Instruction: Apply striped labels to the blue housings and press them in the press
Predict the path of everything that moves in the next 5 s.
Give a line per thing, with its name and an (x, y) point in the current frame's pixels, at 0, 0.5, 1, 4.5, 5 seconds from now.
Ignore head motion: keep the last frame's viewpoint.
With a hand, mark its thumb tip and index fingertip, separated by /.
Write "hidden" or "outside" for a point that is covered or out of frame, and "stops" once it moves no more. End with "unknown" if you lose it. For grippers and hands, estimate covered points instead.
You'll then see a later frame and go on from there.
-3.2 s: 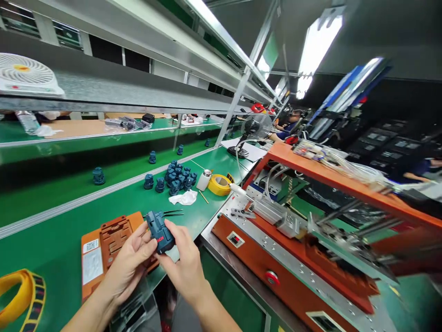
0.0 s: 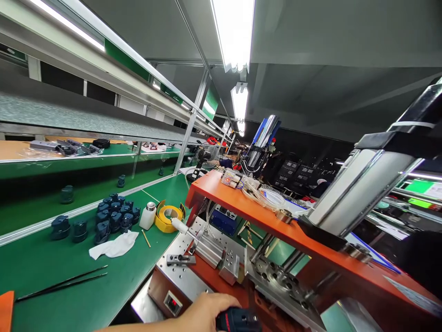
blue plastic housing: hidden hidden (268, 294) (62, 237) (71, 236)
blue plastic housing: (67, 194) (67, 194) (67, 194) (67, 194) (34, 196)
left hand: outside/(247, 319) outside/(244, 313) outside/(249, 305) (67, 229)/(67, 224) (43, 192)/(38, 188)

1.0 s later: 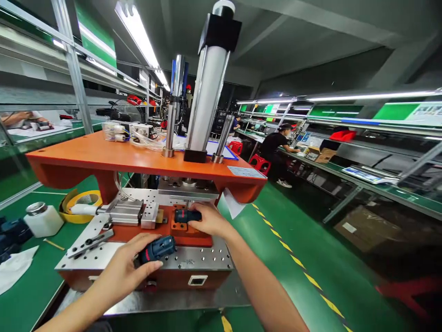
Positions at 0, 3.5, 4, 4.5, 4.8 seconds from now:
blue plastic housing: (186, 216) outside outside stops
left hand: (162, 258)/(162, 236) outside outside unknown

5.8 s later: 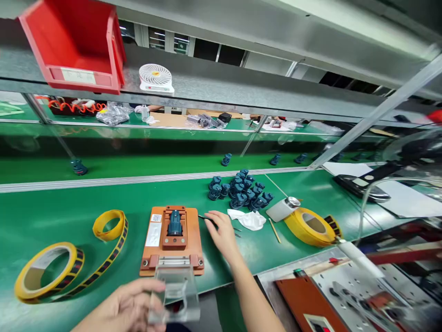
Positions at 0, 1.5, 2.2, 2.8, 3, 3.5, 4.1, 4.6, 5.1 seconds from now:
black tweezers: (218, 224) (163, 218) (173, 208) (198, 201) (197, 201) (198, 202) (197, 201) (219, 216) (224, 230)
yellow label roll with curled strip: (110, 227) (102, 258) (114, 235) (111, 229) stops
clear hinged jig lid: (174, 291) (176, 248) (176, 248) (176, 248) (176, 248) (176, 248) (176, 248) (177, 251) (174, 295)
left hand: (144, 300)/(165, 286) (110, 235)/(108, 238) (123, 220)/(118, 218) (169, 265)/(172, 245) (178, 271)/(180, 249) (176, 267)/(179, 249) (177, 271)/(180, 235) (171, 256)/(173, 238) (158, 301)/(173, 286)
right hand: (208, 220)/(206, 215) (150, 226)/(155, 220) (159, 217)/(163, 215) (187, 210)/(190, 210) (186, 211)/(189, 210) (186, 211)/(188, 211) (185, 212)/(187, 211) (222, 225)/(218, 219) (189, 239)/(179, 232)

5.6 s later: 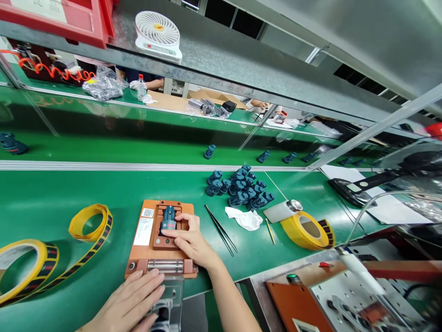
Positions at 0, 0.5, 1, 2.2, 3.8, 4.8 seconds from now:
blue plastic housing: (168, 220) (167, 219) (177, 217) (169, 220) hidden (199, 246)
left hand: (147, 301)/(164, 288) (156, 218)/(161, 206) (176, 205)/(181, 194) (174, 201)/(172, 205) unknown
right hand: (173, 235)/(163, 228) (161, 233)/(175, 221) (176, 226)/(175, 222) (162, 235)/(168, 214) unknown

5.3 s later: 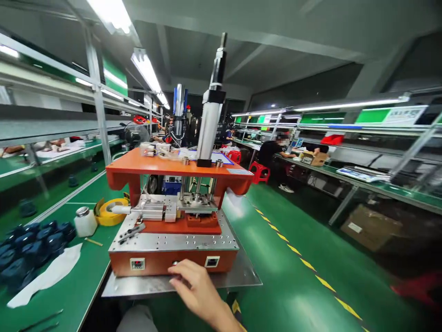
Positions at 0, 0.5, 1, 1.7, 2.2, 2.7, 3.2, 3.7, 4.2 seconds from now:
blue plastic housing: (75, 331) (165, 256) (181, 242) stops
right hand: (171, 280)/(166, 274) (220, 239)/(216, 240) (219, 238)/(214, 240) stops

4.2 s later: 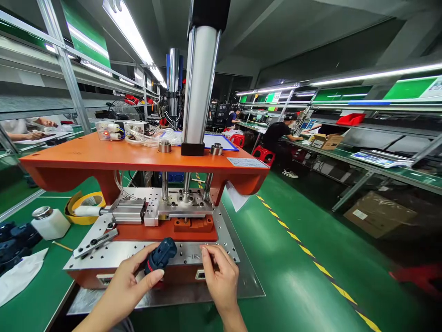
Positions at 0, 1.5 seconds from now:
blue plastic housing: (160, 256) (181, 220)
left hand: (160, 267)/(162, 245) (181, 227)/(183, 210)
right hand: (206, 250)/(201, 252) (225, 221)/(227, 207)

